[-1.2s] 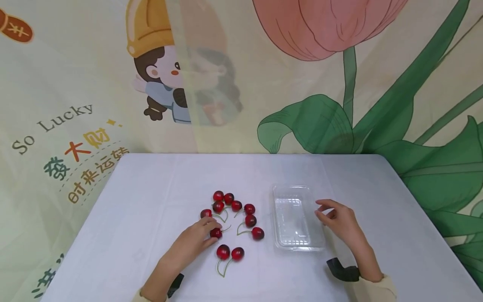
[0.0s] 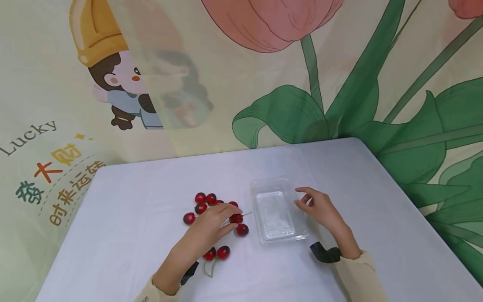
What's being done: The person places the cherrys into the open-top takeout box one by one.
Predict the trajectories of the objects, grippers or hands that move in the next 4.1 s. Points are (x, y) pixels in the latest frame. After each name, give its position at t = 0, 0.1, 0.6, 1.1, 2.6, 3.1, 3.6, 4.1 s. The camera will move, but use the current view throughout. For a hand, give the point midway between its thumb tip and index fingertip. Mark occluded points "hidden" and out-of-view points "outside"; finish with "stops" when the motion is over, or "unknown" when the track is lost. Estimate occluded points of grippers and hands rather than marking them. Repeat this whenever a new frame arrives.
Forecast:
single red cherry: (235, 219) (243, 219) (272, 220) (286, 224) (290, 231) stops
left hand: (237, 222) (243, 222) (275, 223) (288, 226) (289, 231) (272, 230) (237, 237) (216, 247)

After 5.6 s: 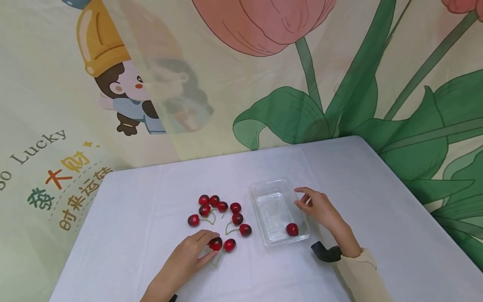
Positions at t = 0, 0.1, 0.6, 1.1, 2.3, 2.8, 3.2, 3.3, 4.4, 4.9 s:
stem-joined pair of red cherries: (223, 245) (222, 243) (228, 237) (238, 229) (270, 222) (279, 225) (278, 229) (278, 230) (284, 229) (285, 229)
left hand: (217, 246) (217, 245) (222, 239) (230, 233) (263, 222) (275, 224) (276, 227) (277, 228) (279, 228) (280, 230)

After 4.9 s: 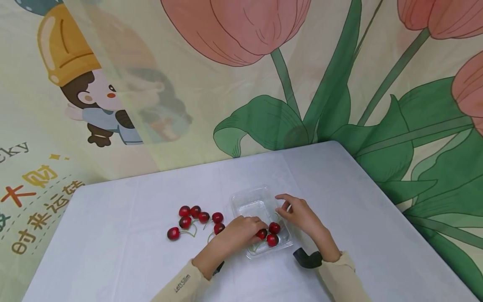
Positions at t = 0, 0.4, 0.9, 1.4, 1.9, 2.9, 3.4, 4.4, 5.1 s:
stem-joined pair of red cherries: (180, 228) (180, 228) (180, 228) (180, 228) (180, 228) (180, 228) (180, 228) (177, 222) (193, 213)
left hand: (263, 238) (263, 238) (263, 236) (250, 229) (223, 228) (173, 235) (173, 237) (168, 229) (184, 219)

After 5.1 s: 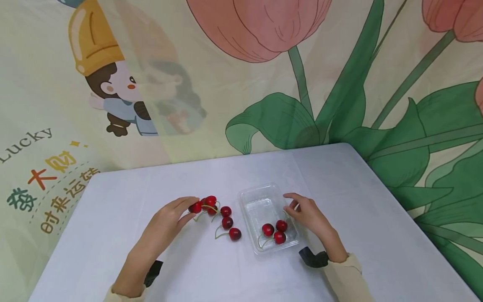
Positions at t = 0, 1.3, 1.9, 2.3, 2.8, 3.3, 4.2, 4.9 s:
stem-joined pair of red cherries: (203, 205) (263, 217) stops
left hand: (194, 210) (257, 219) (261, 224) (262, 225) (262, 223) (243, 218) (200, 211) (203, 206)

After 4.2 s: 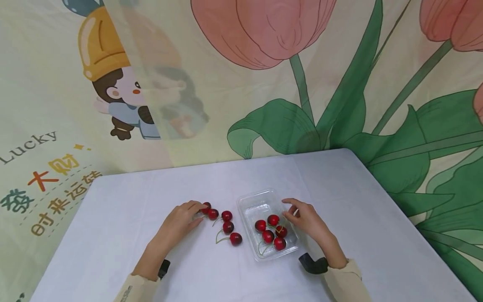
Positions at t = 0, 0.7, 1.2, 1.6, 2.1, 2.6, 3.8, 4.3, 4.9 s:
single dark red cherry: (206, 208) (206, 208) (206, 207) (203, 205) (203, 205) (203, 204) (229, 207) (254, 219) (263, 230)
left hand: (202, 215) (205, 210) (205, 209) (203, 207) (202, 206) (201, 206) (228, 210) (254, 223) (263, 235)

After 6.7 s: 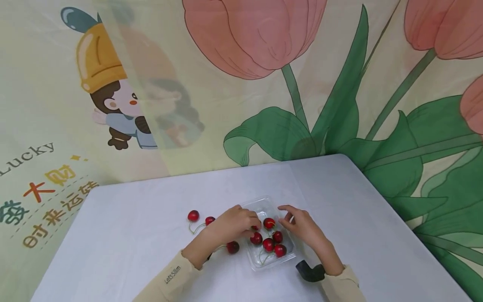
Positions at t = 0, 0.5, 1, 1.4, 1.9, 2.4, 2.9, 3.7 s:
single red cherry: (225, 224) (225, 224) (224, 223) (225, 223) (224, 222) (234, 211) (252, 221) (266, 230)
left hand: (254, 235) (227, 223) (222, 226) (224, 226) (224, 225) (233, 216) (251, 224) (266, 234)

